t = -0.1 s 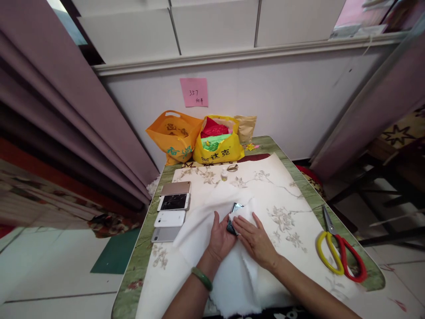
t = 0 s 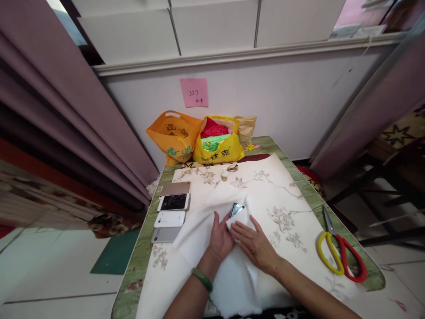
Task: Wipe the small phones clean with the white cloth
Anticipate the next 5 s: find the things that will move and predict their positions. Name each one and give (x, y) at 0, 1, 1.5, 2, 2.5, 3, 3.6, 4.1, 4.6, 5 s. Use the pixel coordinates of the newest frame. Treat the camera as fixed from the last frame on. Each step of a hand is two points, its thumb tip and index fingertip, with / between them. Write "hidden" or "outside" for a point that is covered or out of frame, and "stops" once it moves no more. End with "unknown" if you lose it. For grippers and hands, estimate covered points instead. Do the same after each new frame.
small black phone: (236, 212) (233, 217) (234, 217) (235, 217) (234, 205) (236, 229) (239, 231) (246, 220) stops
white cloth: (228, 257) (228, 257) (227, 254) (228, 257) (226, 255) (231, 255) (227, 254) (216, 237) (215, 234) (220, 238)
left hand: (219, 213)/(235, 211) (220, 212)/(234, 212) (218, 212)/(235, 207) (220, 210)/(237, 208) (219, 212)/(232, 214) (235, 220)/(238, 211) (243, 222)/(237, 229) (243, 210)/(242, 222) (241, 209)/(242, 219) (246, 208)/(242, 218)
right hand: (241, 243)/(230, 231) (235, 238)/(227, 220) (245, 242)/(235, 226) (239, 219)/(236, 218) (227, 220)/(224, 220) (242, 204)/(239, 204) (242, 204)/(243, 215) (251, 198)/(245, 200) (252, 198)/(249, 206) (253, 199)/(251, 208)

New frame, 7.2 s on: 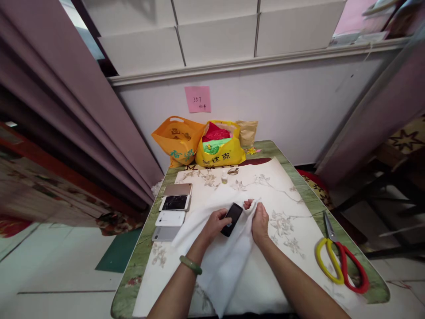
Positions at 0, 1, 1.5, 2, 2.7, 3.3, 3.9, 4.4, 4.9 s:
small black phone: (232, 219) (232, 207) (233, 207) (234, 216) (232, 219) (233, 215) (233, 219) (239, 221) (231, 213)
left hand: (233, 219)/(232, 220) (235, 206)/(230, 206) (238, 211)/(233, 207) (234, 213)/(233, 208) (222, 208)/(237, 212) (216, 208)/(233, 211) (233, 213)/(234, 214) (236, 213)/(237, 216) (226, 209)/(231, 207)

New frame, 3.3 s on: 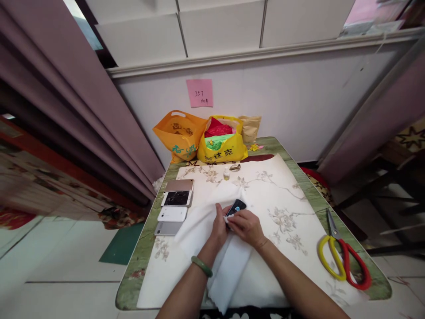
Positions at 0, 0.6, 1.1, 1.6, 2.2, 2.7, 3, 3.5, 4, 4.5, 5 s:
small black phone: (236, 211) (236, 214) (242, 217) (234, 208) (224, 208) (238, 210) (269, 165) (272, 165) (270, 168) stops
white cloth: (227, 250) (229, 252) (230, 251) (229, 251) (227, 247) (230, 237) stops
left hand: (219, 204)/(235, 207) (235, 208)/(237, 210) (238, 209)/(240, 212) (228, 205)/(234, 203) (227, 216)/(223, 209) (235, 211)/(230, 202) (231, 218)/(230, 205) (228, 219)/(230, 207) (229, 219)/(231, 208) (228, 221)/(227, 208) (178, 216)/(156, 205)
right hand: (233, 219)/(230, 216) (250, 204)/(249, 202) (254, 202)/(252, 200) (248, 211)/(247, 207) (259, 213)/(259, 216) (246, 209)/(246, 211) (274, 166)/(274, 167) (274, 165)/(276, 162) (272, 172)/(266, 166) (244, 202)/(242, 195) (267, 230)/(265, 225)

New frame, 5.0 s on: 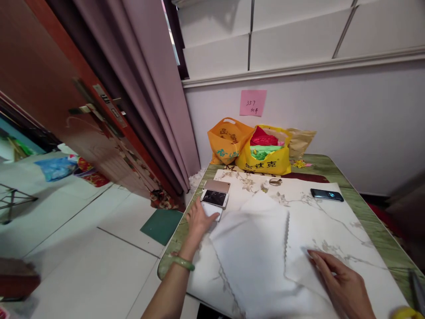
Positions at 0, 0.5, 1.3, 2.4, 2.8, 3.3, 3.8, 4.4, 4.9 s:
small white smartphone: (210, 212) (210, 210) (264, 222) (251, 215) (253, 217) stops
small spray bottle: (264, 185) (264, 185) (264, 185) (277, 195) (280, 217) (263, 218) (267, 224) (269, 216) (267, 221)
left hand: (216, 212)/(199, 196) (219, 215)/(199, 196) (250, 213)/(266, 212) (245, 204)/(257, 205) stops
right hand: (314, 260)/(311, 254) (307, 258)/(303, 252) (286, 223)/(280, 228) (284, 191)/(283, 181) (284, 209)/(279, 196) (263, 222)/(261, 205) (266, 227)/(264, 211) (269, 220)/(268, 202) (267, 224)/(265, 209)

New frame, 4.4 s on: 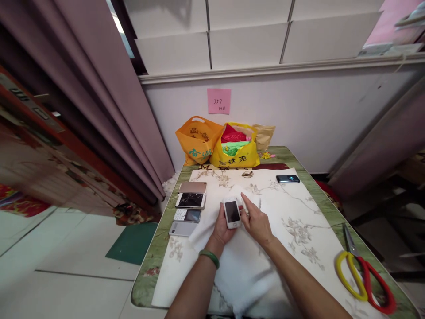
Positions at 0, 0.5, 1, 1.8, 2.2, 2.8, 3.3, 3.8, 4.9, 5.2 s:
small white smartphone: (232, 213) (232, 213) (231, 213) (232, 221) (230, 221) (232, 219) (232, 219) (233, 218) (232, 214) (231, 213)
small spray bottle: (245, 209) (244, 215) (245, 222) (247, 223) (244, 219) (245, 223) (244, 227) (257, 216) (245, 222) (240, 226)
left hand: (225, 203)/(236, 203) (223, 203)/(236, 202) (223, 204)/(237, 204) (225, 207)/(235, 209) (220, 207)/(235, 209) (223, 205)/(237, 207) (223, 205)/(239, 210) (231, 210)/(237, 211) (225, 205)/(237, 204) (223, 205)/(239, 206)
right hand: (245, 213)/(243, 196) (244, 217)/(241, 203) (245, 227)/(242, 211) (246, 226)/(242, 212) (244, 222)/(241, 208) (244, 227)/(242, 213) (245, 231)/(241, 216) (255, 222)/(258, 209) (244, 224)/(242, 211) (240, 230)/(236, 217)

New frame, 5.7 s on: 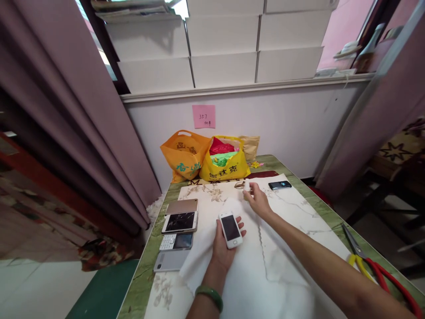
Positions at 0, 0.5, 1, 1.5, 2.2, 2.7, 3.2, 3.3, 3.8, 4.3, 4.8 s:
white cloth: (246, 270) (246, 270) (246, 270) (255, 294) (252, 302) (256, 293) (255, 294) (257, 296) (257, 298) stops
small white smartphone: (230, 229) (230, 230) (230, 228) (238, 239) (239, 243) (247, 244) (245, 241) (245, 241) (245, 237) (249, 243) (254, 250)
small spray bottle: (247, 188) (234, 186) stops
left hand: (221, 220)/(233, 217) (220, 220)/(233, 218) (221, 219)/(234, 217) (228, 228)/(239, 224) (237, 233)/(246, 233) (242, 232)/(251, 233) (240, 232)/(250, 235) (238, 231)/(249, 234) (241, 234)/(251, 242) (244, 235)/(253, 243) (247, 236)/(256, 238)
right hand: (245, 192)/(247, 186) (233, 190)/(235, 184) (259, 213)/(260, 214) (279, 256)/(280, 258) (244, 246)/(241, 239) (252, 244)/(252, 243) (251, 261)/(250, 263) (251, 263)/(248, 260) (250, 259)/(247, 260) (252, 248)/(247, 244) (268, 225)/(266, 223)

